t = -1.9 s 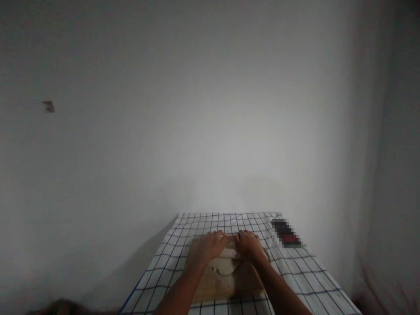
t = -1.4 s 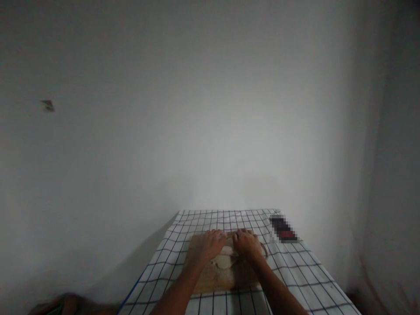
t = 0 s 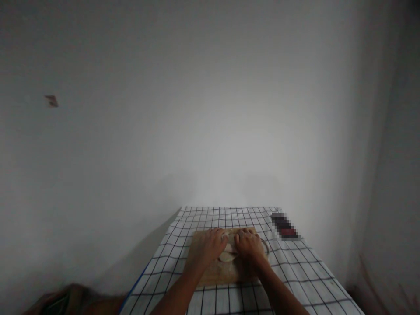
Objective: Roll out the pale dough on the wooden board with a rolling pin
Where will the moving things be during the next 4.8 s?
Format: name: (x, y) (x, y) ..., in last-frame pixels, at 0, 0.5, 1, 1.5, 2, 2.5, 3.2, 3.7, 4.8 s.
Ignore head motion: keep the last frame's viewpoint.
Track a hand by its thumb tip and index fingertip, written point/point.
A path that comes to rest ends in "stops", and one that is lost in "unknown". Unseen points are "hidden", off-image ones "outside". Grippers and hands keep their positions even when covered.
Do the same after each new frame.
wooden rolling pin: (232, 249) (231, 248) (232, 247) (231, 248) (232, 248) (231, 249) (232, 249) (232, 249) (231, 261)
right hand: (238, 236)/(238, 239) (238, 233)/(239, 236) (238, 232)/(239, 236) (239, 233)/(239, 237) (239, 235)/(238, 239) (239, 235)/(238, 238) (238, 233)/(239, 237) (238, 236)/(238, 240) (236, 254)/(233, 251)

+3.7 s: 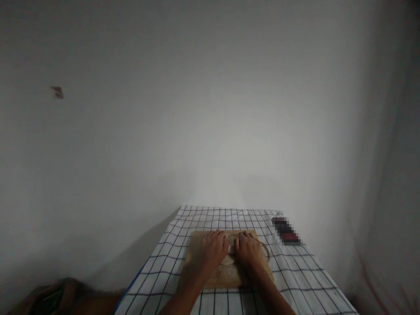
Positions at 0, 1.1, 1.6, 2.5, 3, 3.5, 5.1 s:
wooden rolling pin: (232, 251) (230, 264) (230, 255) (230, 233) (231, 244) (230, 259) (232, 233)
left hand: (225, 237)/(227, 238) (224, 252)/(230, 249) (224, 245)/(228, 241) (226, 226)/(225, 229) unknown
right hand: (239, 238)/(239, 243) (236, 257)/(233, 253) (237, 247)/(234, 246) (236, 230)/(235, 232) (239, 236)/(238, 238) (239, 249)/(236, 245) (239, 228)/(241, 232)

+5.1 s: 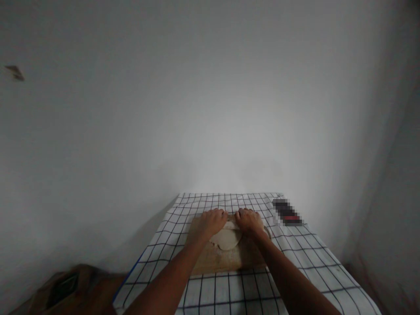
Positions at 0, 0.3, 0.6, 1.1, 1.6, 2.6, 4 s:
wooden rolling pin: (231, 218) (231, 218) (230, 226) stops
right hand: (238, 212)/(240, 216) (239, 215)/(240, 218) (239, 218)/(240, 222) (238, 220)/(239, 224) stops

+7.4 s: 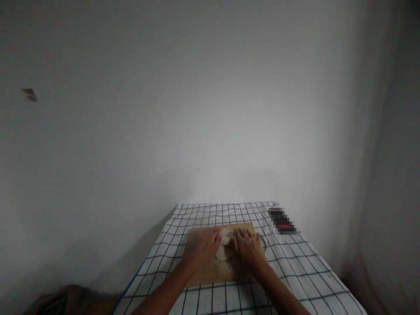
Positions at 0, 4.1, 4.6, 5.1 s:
wooden rolling pin: (226, 242) (229, 246) (233, 239) (226, 251)
right hand: (234, 239)/(234, 235) (237, 241)/(238, 244) (242, 229)/(241, 232) (236, 257)/(232, 250)

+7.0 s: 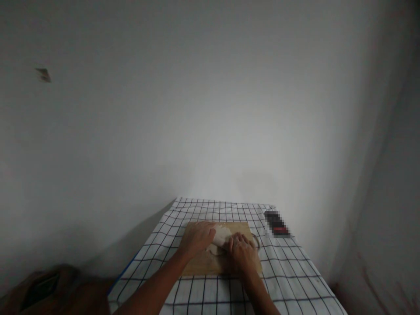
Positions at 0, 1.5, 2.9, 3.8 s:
wooden rolling pin: (220, 243) (222, 244) (221, 243) (214, 262)
left hand: (212, 231)/(217, 226) (213, 233)/(218, 227) (211, 232)/(214, 226) (205, 243)/(210, 235)
right hand: (232, 240)/(232, 241) (233, 240)/(232, 241) (232, 231)/(231, 232) (227, 250)/(227, 244)

